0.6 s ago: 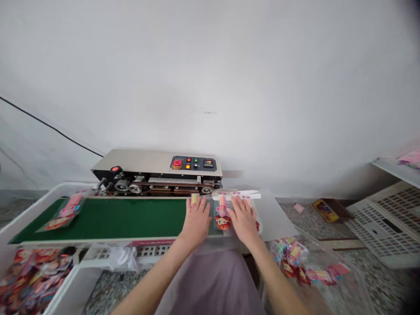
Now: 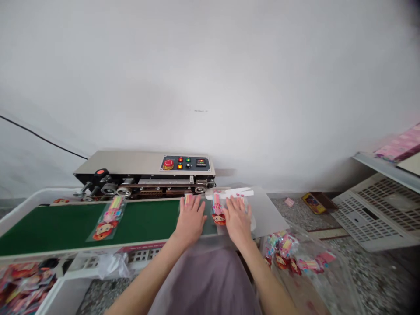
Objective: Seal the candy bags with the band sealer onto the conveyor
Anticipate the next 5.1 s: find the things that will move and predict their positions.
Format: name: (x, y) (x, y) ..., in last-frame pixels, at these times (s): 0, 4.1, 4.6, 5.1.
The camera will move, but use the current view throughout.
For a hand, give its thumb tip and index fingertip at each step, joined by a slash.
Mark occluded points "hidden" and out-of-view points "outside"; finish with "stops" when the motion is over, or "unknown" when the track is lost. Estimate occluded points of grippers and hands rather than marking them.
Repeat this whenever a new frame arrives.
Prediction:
bunch of candy bags: (289, 252) (282, 259) (277, 255) (277, 257)
left hand: (207, 214)/(207, 203) (268, 300)/(258, 271) unknown
right hand: (226, 208)/(226, 199) (293, 256)/(290, 254) (280, 251)/(282, 244) (277, 252)/(272, 246)

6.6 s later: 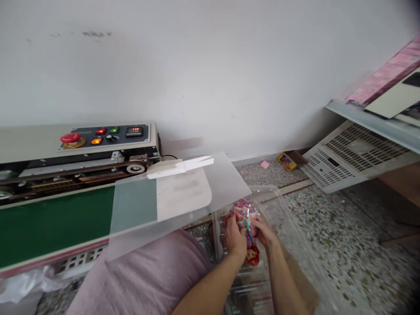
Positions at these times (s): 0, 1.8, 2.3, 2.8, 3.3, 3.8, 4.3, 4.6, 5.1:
bunch of candy bags: (245, 227) outside outside outside (127, 230) (165, 194) (194, 185) (182, 186) (181, 188)
left hand: (242, 231)/(236, 215) outside outside outside (92, 264)/(107, 201) (160, 198)/(166, 177) (172, 188)/(169, 171) (161, 189)/(161, 172) (157, 202)/(162, 183)

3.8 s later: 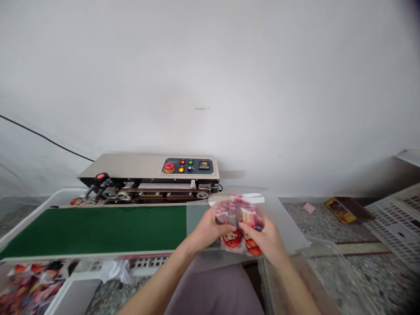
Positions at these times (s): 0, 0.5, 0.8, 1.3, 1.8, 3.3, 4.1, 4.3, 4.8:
bunch of candy bags: (238, 224) (250, 218) (242, 218) (240, 219) (242, 221) (249, 222) (251, 222) (247, 217) (250, 220)
candy bag with cartoon girl: hidden hidden hidden hidden hidden (196, 220) (98, 222) (98, 222) hidden
candy bag with cartoon girl: hidden hidden hidden hidden hidden (217, 222) (187, 217) (163, 222) (163, 222)
candy bag with cartoon girl: hidden hidden hidden hidden hidden hidden (217, 222) (214, 219) (183, 219)
left hand: (240, 229)/(237, 209) (231, 217)/(227, 200) (223, 216)/(223, 200) (221, 227)/(223, 211) (216, 225)/(216, 210) (209, 224)/(206, 209) (205, 219)/(207, 207) (225, 229)/(229, 214) (201, 222)/(198, 207)
right hand: (241, 221)/(243, 207) (255, 210)/(265, 196) (249, 211)/(251, 194) (235, 221)/(232, 206) (227, 221)/(223, 207) (218, 221)/(219, 209) (230, 216)/(229, 203) (246, 215)/(244, 202) (227, 223)/(223, 208)

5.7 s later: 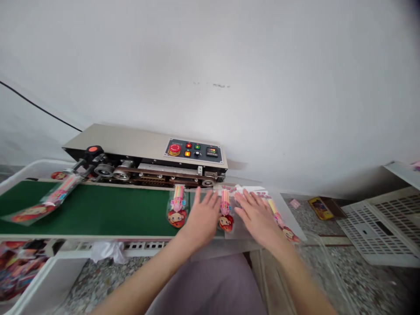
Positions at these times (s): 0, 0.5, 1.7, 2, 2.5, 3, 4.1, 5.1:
bunch of candy bags: (262, 214) (262, 214) (263, 218) (261, 215) (264, 217) (265, 217) (244, 213) (239, 212)
candy bag with cartoon girl: hidden hidden (225, 212) (201, 207) (134, 204) (134, 204) hidden hidden
candy bag with cartoon girl: hidden hidden (240, 218) (224, 210) (213, 208) (151, 204) hidden hidden
left hand: (222, 212)/(222, 199) (213, 214)/(215, 198) (233, 219)/(233, 203) (213, 211)/(212, 197) (218, 219)/(221, 203) (225, 218)/(227, 204) (210, 207)/(211, 195) (222, 215)/(222, 200)
right hand: (237, 207)/(233, 194) (230, 209)/(225, 202) (244, 211)/(243, 199) (230, 204)/(227, 192) (231, 210)/(231, 197) (236, 213)/(237, 199) (232, 206)/(232, 193) (249, 200)/(242, 187)

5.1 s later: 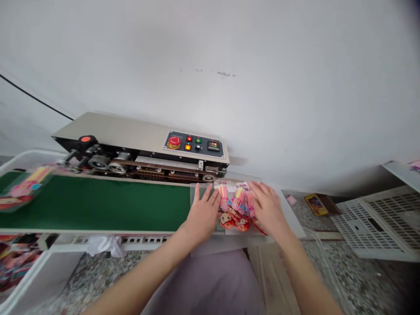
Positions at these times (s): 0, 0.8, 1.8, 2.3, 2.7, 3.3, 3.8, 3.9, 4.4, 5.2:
bunch of candy bags: (240, 208) (247, 208) (247, 213) (247, 212) (249, 209) (254, 209) (250, 209) (246, 207) (249, 209) (250, 209)
candy bag with cartoon girl: hidden hidden (224, 211) (224, 208) (219, 206) (217, 205) (201, 205) (188, 202) (114, 199) hidden
left hand: (223, 211)/(224, 196) (202, 205)/(207, 192) (229, 217)/(230, 198) (230, 218)/(230, 199) (230, 215)/(230, 199) (225, 214)/(227, 197) (209, 208)/(208, 193) (204, 204)/(202, 190) (224, 216)/(222, 201) (213, 205)/(215, 204)
right hand: (251, 196)/(244, 183) (228, 207)/(225, 194) (230, 189)/(223, 190) (242, 187)/(231, 184) (249, 198)/(243, 189) (230, 188)/(219, 184) (237, 205)/(233, 191) (228, 201)/(228, 188) (227, 186)/(218, 183) (228, 187)/(219, 184)

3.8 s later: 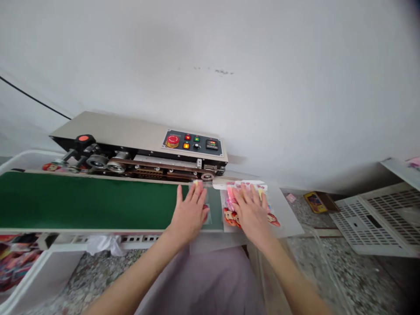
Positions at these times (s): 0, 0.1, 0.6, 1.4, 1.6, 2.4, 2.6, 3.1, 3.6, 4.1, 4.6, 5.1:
candy bag with cartoon girl: (199, 203) (187, 200) (112, 198) hidden hidden hidden hidden hidden hidden hidden hidden hidden
candy bag with cartoon girl: hidden (221, 202) (224, 203) (217, 203) (216, 205) (204, 201) (179, 197) (104, 196) (104, 196) hidden hidden hidden
candy bag with cartoon girl: hidden hidden hidden hidden hidden (222, 205) (220, 202) (214, 203) (202, 201) (132, 198) (132, 198) hidden
candy bag with cartoon girl: hidden hidden hidden hidden hidden hidden hidden (225, 204) (221, 202) (217, 203) (158, 199) (158, 199)
candy bag with cartoon girl: hidden hidden hidden hidden hidden hidden hidden (248, 203) (247, 203) (243, 201) (233, 205) (205, 203)
candy bag with cartoon girl: hidden hidden hidden hidden hidden (266, 206) (266, 206) (266, 206) (266, 206) (265, 204) (264, 204) (228, 203)
left hand: (207, 206)/(206, 191) (203, 202)/(201, 188) (222, 214)/(220, 199) (211, 203)/(213, 202) (216, 210)/(223, 197) (206, 207)/(206, 193) (208, 202)/(211, 190) (215, 208)/(214, 191) (204, 204)/(207, 189) (223, 213)/(226, 198) (242, 214)/(240, 199) (210, 210)/(212, 196)
right hand: (235, 203)/(232, 189) (226, 199)/(226, 186) (225, 184)/(217, 182) (226, 185)/(218, 182) (226, 185)/(217, 182) (225, 204)/(224, 192) (228, 202)/(227, 190) (227, 200)/(227, 187) (222, 200)/(224, 189) (240, 204)/(243, 190) (265, 208)/(260, 197) (226, 210)/(225, 194)

